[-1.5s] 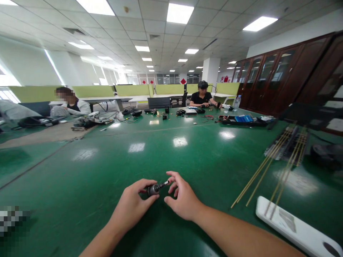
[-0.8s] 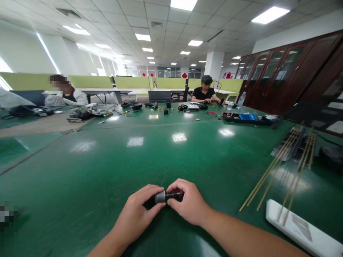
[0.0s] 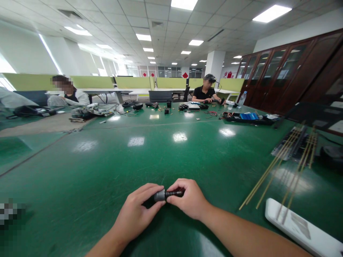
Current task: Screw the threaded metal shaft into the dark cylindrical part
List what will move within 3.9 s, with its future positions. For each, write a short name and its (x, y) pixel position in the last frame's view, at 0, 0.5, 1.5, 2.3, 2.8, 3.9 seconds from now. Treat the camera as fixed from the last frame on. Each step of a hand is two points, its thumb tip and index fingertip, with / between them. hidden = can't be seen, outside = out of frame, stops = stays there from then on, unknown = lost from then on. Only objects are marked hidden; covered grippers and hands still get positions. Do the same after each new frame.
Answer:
dark metal cylinder with threaded shaft: (163, 195) (162, 194) (159, 193) (157, 191) (157, 190) (155, 189)
left hand: (161, 201)/(164, 189) (160, 200)/(163, 188) (157, 198)/(160, 186) (156, 197)/(158, 185) (155, 196)/(157, 184) (154, 194)/(156, 183)
right hand: (170, 199)/(168, 193) (169, 198)/(168, 193) (170, 195)/(170, 192) (170, 192)/(171, 191) (171, 191)/(173, 190) (171, 190)/(173, 188)

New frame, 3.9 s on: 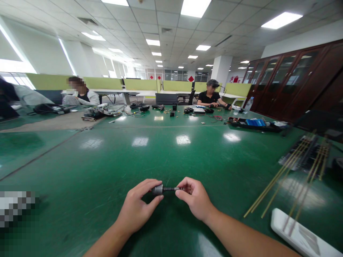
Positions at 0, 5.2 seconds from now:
left hand: (160, 195)/(162, 183) (157, 217)/(153, 197)
right hand: (176, 192)/(178, 190) (176, 206)/(172, 192)

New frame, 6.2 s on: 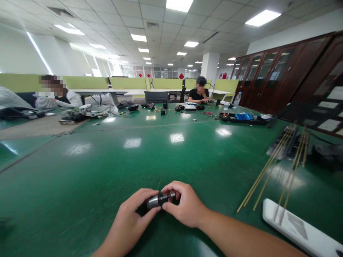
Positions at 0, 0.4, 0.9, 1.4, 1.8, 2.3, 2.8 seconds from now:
right hand: (166, 206)/(162, 194) (165, 206)/(162, 199) (164, 204)/(162, 200) (165, 202)/(163, 200) (163, 204)/(163, 200) (164, 200)/(165, 200) (165, 198)/(166, 196)

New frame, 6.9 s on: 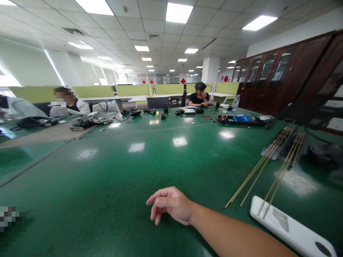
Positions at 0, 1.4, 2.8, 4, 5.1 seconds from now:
right hand: (156, 202)/(148, 205) (162, 194)/(160, 189) (157, 202)/(157, 199) (157, 202)/(159, 198) (157, 199)/(160, 196)

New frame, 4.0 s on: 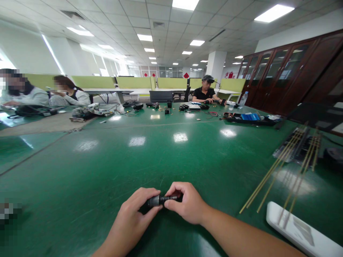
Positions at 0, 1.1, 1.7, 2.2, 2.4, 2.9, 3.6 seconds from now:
dark metal cylinder with threaded shaft: (158, 201) (156, 199) (154, 197) (153, 197) (152, 196) (151, 195) (137, 183)
left hand: (158, 205)/(159, 194) (156, 204)/(156, 192) (155, 203)/(155, 191) (154, 203)/(155, 191) (154, 203)/(154, 190) (153, 201)/(152, 189) (140, 183)/(137, 173)
right hand: (166, 205)/(167, 201) (166, 202)/(168, 198) (167, 199)/(170, 197) (168, 198)/(171, 196) (168, 197)/(172, 195) (169, 195)/(173, 193) (170, 192)/(173, 194)

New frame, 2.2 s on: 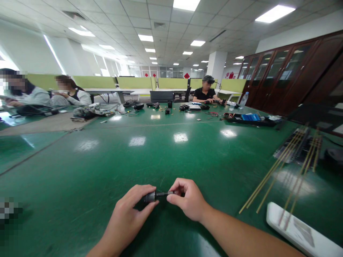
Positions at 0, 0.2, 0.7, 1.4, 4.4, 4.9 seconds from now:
dark metal cylinder with threaded shaft: (153, 196) (153, 196) (152, 194) (137, 182) hidden hidden
left hand: (155, 202)/(155, 190) (155, 202)/(155, 190) (153, 201)/(153, 188) (141, 183)/(137, 172) unknown
right hand: (168, 198)/(171, 196) (169, 197)/(172, 194) (169, 195)/(173, 193) (170, 191)/(174, 194) (169, 227)/(160, 218) (169, 228)/(160, 218)

